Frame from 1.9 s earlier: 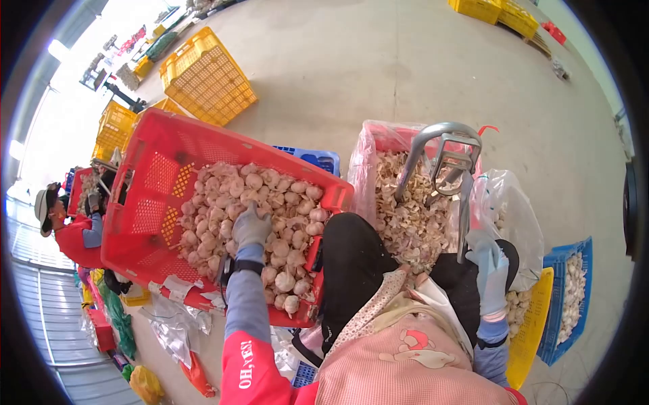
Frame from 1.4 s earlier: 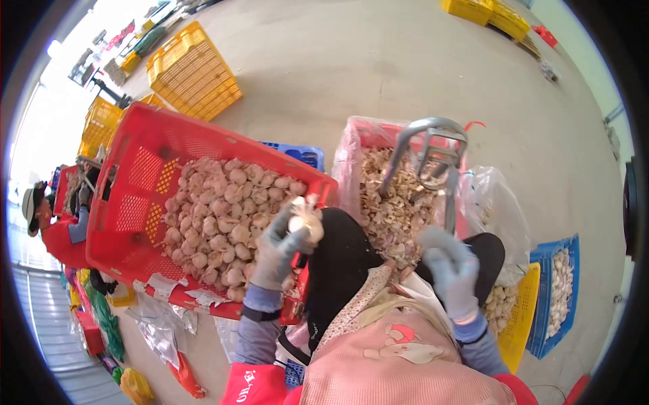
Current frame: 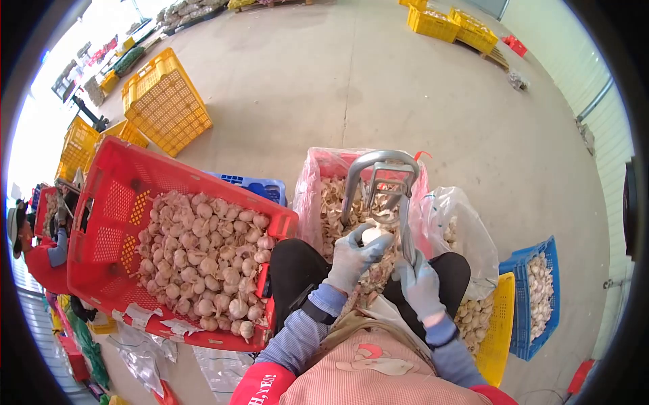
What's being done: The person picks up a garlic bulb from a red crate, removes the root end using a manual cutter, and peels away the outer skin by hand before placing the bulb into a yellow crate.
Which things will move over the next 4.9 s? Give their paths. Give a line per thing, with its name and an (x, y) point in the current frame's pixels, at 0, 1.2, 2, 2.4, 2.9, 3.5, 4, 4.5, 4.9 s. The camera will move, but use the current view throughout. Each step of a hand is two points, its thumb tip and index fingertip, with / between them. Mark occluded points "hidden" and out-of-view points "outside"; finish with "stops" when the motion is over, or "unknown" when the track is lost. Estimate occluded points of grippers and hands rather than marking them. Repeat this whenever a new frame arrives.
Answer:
metal cutter lever: (407, 238) (409, 244) (410, 248) (404, 254) (407, 240) (402, 239) (415, 225) (412, 240) (418, 247)
garlic bulb: (374, 239) (353, 276) (380, 233) (379, 232) (371, 263) hidden hidden hidden hidden
garlic bulb: hidden hidden hidden hidden hidden hidden (188, 219) (303, 245) (372, 237)
left hand: (386, 239)/(375, 227) (341, 282)/(350, 254) (391, 247)/(374, 223) (391, 239)/(376, 226) (376, 278)/(368, 247) (248, 253)/(245, 240) (211, 236)/(196, 216) (314, 254)/(304, 222) (382, 250)/(361, 213)
right hand: (401, 262)/(409, 253) (376, 303)/(380, 288) (409, 274)/(407, 270) (407, 275)/(409, 267) (410, 282)/(428, 253) (480, 235)/(481, 225) (400, 257)/(414, 241) (400, 259)/(401, 262) (425, 262)/(414, 270)

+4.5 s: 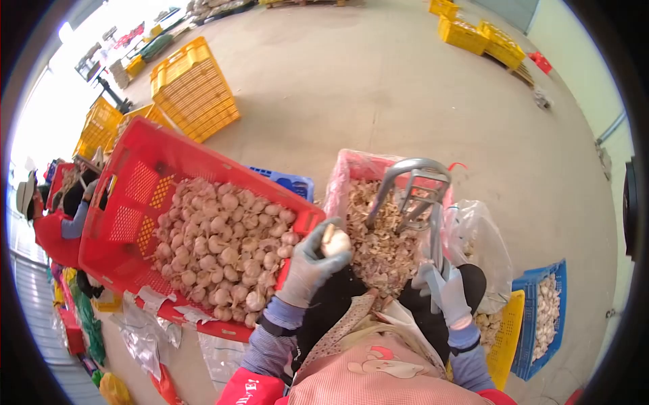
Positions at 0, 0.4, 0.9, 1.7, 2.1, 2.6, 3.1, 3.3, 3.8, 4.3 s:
metal cutter lever: (437, 248) (445, 255) (433, 244) (434, 250) (434, 250) (434, 250) (435, 251) (434, 254) (423, 246) (431, 247)
garlic bulb: (336, 243) (400, 241) (398, 257) (406, 277) (400, 305) (396, 285) (402, 240) (404, 241) (405, 236) (412, 289)
left hand: (346, 253)/(337, 221) (409, 255)/(391, 217) (401, 276)/(397, 239) (401, 284)/(402, 263) (391, 284)/(394, 296) (383, 286)/(397, 270) (398, 254)/(392, 225) (405, 255)/(395, 228) (408, 245)/(400, 222) (406, 285)/(408, 289)
right hand: (426, 266)/(424, 268) (452, 269)/(439, 276) (433, 282)/(445, 258) (415, 288)/(408, 275) (403, 319)/(395, 303) (431, 292)/(425, 283) (428, 280)/(425, 276) (428, 279)/(426, 275) (418, 262)/(430, 248) (424, 290)/(420, 282)

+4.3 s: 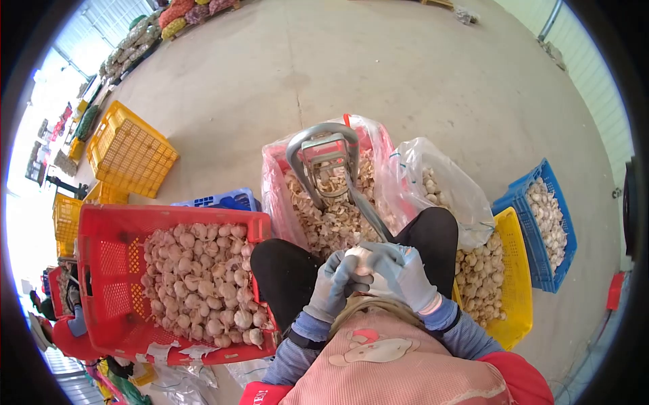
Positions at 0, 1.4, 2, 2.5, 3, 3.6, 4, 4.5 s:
garlic bulb: hidden hidden (225, 251) (263, 251) (335, 221) (327, 210) (336, 206) (333, 210)
left hand: (350, 259)/(359, 260) (224, 265)/(217, 260) (230, 251)/(218, 248) (253, 258)/(251, 237) (332, 238)/(322, 213) (334, 218)/(309, 191) (345, 213)/(306, 183) (339, 215)/(316, 191)
right hand: (370, 258)/(366, 251) (368, 269)/(362, 259) (391, 240)/(383, 233) (371, 239)/(372, 232) (375, 240)/(370, 240) (375, 245)/(373, 242) (375, 248)/(375, 239) (364, 229)/(373, 213)

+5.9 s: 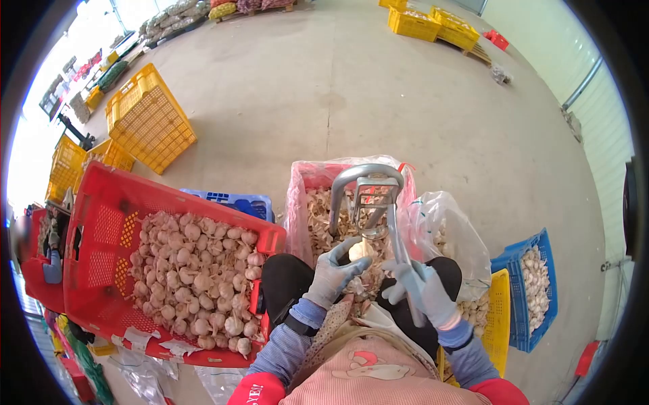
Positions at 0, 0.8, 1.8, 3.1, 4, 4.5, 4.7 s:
metal cutter lever: (401, 258) (386, 240) (394, 240) (397, 247) (400, 253) (399, 251) (394, 253)
garlic bulb: (362, 252) (415, 268) hidden hidden hidden hidden hidden
garlic bulb: hidden hidden (255, 261) (358, 277) (366, 247) (367, 267) (383, 286)
left hand: (368, 262)/(359, 240) (420, 281)/(415, 248) (257, 274)/(251, 257) (354, 290)/(349, 260) (357, 248)/(368, 241) (365, 278)/(363, 253) (376, 299)/(372, 275)
right hand: (400, 269)/(389, 269) (380, 264)/(384, 248) (386, 260)/(389, 249) (377, 289)/(391, 264) (400, 280)/(394, 277) (398, 288)/(413, 257) (382, 290)/(378, 275)

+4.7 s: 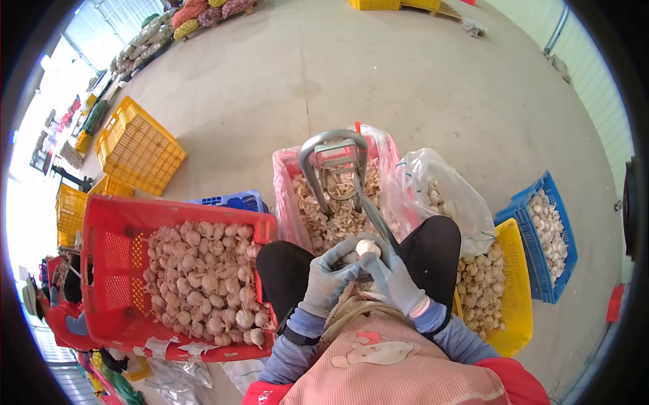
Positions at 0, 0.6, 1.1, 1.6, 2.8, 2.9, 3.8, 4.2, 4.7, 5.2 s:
metal cutter lever: (374, 216) (374, 216) (374, 206) (363, 201) (376, 203) (368, 203) (373, 214) (369, 207) (375, 217) (375, 217)
garlic bulb: (368, 250) (343, 243) (338, 209) (436, 184) hidden hidden hidden hidden hidden hidden
garlic bulb: hidden hidden hidden hidden (235, 265) (254, 260) (336, 215) (340, 241) (345, 264) (349, 258)
left hand: (361, 264)/(356, 242) (343, 255)/(338, 228) (339, 217)/(334, 202) (429, 208)/(418, 174) (227, 259)/(232, 251) (241, 252)/(250, 243) (339, 224)/(321, 192) (350, 253)/(326, 210) (339, 279)/(340, 252) (357, 277)/(338, 245)
right hand: (366, 254)/(362, 241) (392, 210)/(392, 198) (371, 228)/(373, 221) (370, 224)/(369, 208) (368, 221)/(374, 212) (368, 229)/(367, 218) (379, 236)/(378, 232) (373, 248)/(379, 219) (364, 257)/(359, 256) (359, 256)/(352, 249)

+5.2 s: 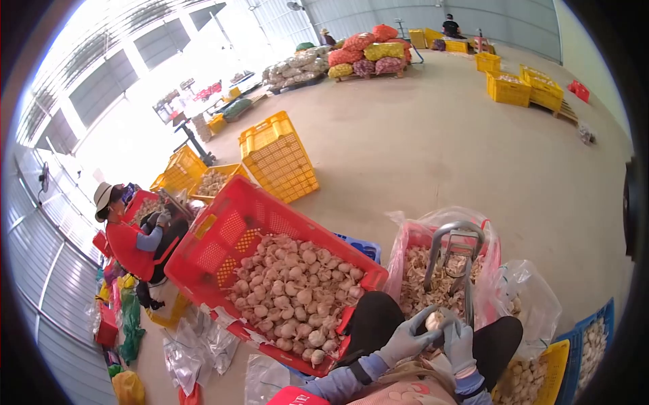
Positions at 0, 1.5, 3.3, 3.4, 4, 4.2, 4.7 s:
garlic bulb: (438, 321) (447, 286) hidden hidden hidden hidden hidden
garlic bulb: hidden hidden hidden (391, 302) (453, 350) (443, 332) (447, 289)
left hand: (439, 336)/(434, 309) (446, 288)/(450, 281) (360, 289)/(369, 280) (383, 303)/(393, 293) (442, 355)/(446, 340) (433, 336)/(439, 321) (447, 296)/(446, 280)
right hand: (446, 322)/(442, 316) (460, 306)/(469, 299) (517, 388)/(527, 380) (506, 381)/(515, 371) (451, 359)/(461, 343) (450, 345)/(461, 326) (468, 313)/(463, 317)

